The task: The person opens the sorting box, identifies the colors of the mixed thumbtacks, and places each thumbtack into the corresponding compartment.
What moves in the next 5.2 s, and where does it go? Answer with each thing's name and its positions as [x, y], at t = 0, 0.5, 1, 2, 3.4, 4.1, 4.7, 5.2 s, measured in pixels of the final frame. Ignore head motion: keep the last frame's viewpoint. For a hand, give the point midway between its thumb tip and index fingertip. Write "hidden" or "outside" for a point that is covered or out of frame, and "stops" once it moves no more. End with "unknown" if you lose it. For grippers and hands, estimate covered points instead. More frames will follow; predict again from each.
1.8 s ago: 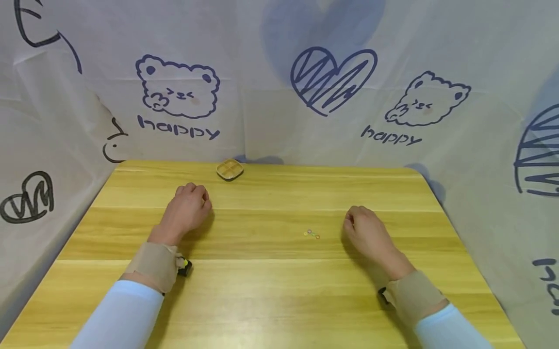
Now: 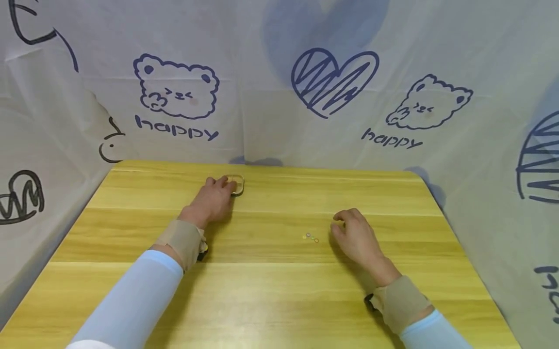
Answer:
yellow sorting box with clear hinged lid: [232, 185] [236, 200] [247, 210] [273, 238] stops
left hand: [233, 191] [234, 204] [242, 212] [268, 233] [272, 235] [271, 242] stops
right hand: [329, 219] [325, 222] [321, 221] [293, 227] [272, 236] [278, 246] [273, 241] [273, 242]

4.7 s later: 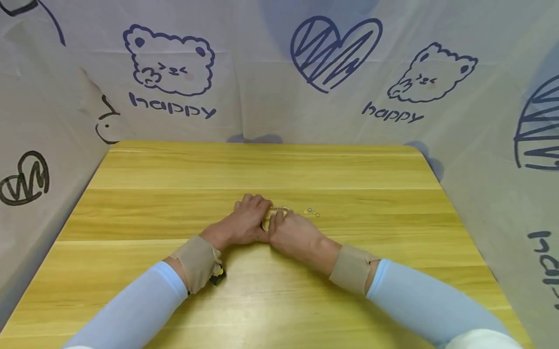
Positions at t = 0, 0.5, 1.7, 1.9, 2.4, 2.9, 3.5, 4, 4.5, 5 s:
right hand: [275, 220] [274, 221] [272, 221] [271, 219] [273, 217] [278, 209] [280, 198] [283, 190] [283, 188] [293, 186]

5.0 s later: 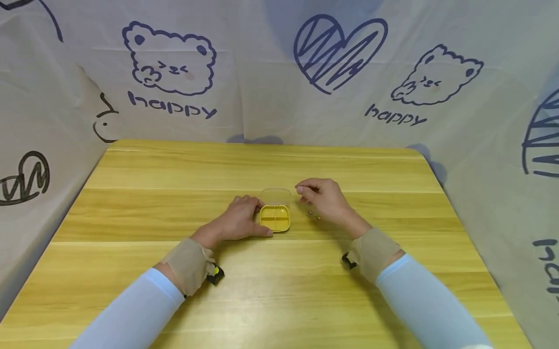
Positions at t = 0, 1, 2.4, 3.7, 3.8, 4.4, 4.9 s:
red thumbtack: [318, 217] [318, 217] [317, 219] [322, 202] [321, 203] [323, 200] [317, 201]
right hand: [295, 188] [320, 210] [314, 215] [320, 201] [319, 202] [318, 201] [313, 202]

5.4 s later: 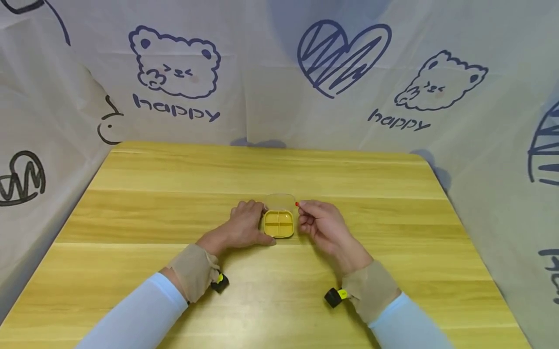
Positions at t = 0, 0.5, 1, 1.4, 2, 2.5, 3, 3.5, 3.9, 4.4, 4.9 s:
red thumbtack: [297, 204] [281, 212] [279, 215] [278, 217] stops
right hand: [296, 205] [281, 209] [272, 214] [273, 215] [274, 214] [297, 209] [319, 200] [316, 216] [313, 216] [313, 217] [315, 208]

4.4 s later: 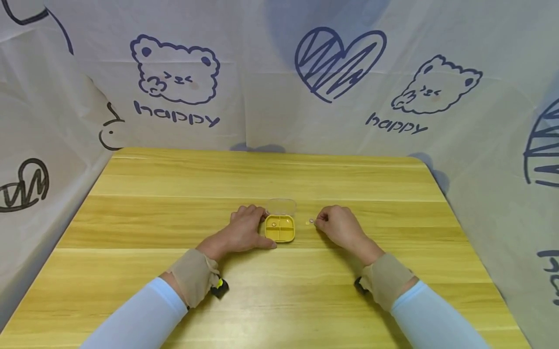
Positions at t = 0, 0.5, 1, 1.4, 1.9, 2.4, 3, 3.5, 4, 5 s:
green thumbtack: [315, 223] [316, 215] [323, 203] [322, 205] [322, 206] [306, 209] [290, 219] stops
right hand: [312, 220] [314, 211] [319, 203] [318, 206] [317, 208] [303, 209] [290, 217] [289, 219] [310, 207] [310, 217]

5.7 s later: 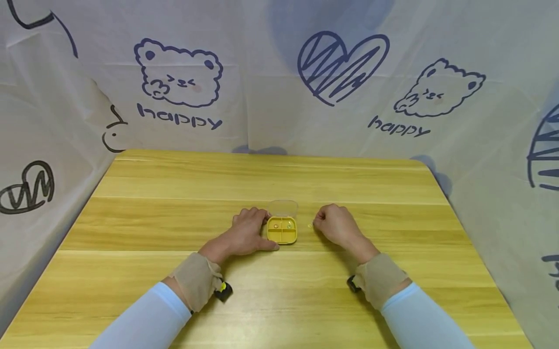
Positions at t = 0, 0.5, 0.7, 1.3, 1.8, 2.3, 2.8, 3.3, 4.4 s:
purple thumbtack: [314, 224] [316, 221] [319, 213] [318, 209] [320, 211] [323, 210] [323, 210] [311, 211] [278, 230]
right hand: [312, 220] [315, 215] [317, 210] [315, 210] [318, 211] [319, 211] [319, 211] [309, 210] [278, 230]

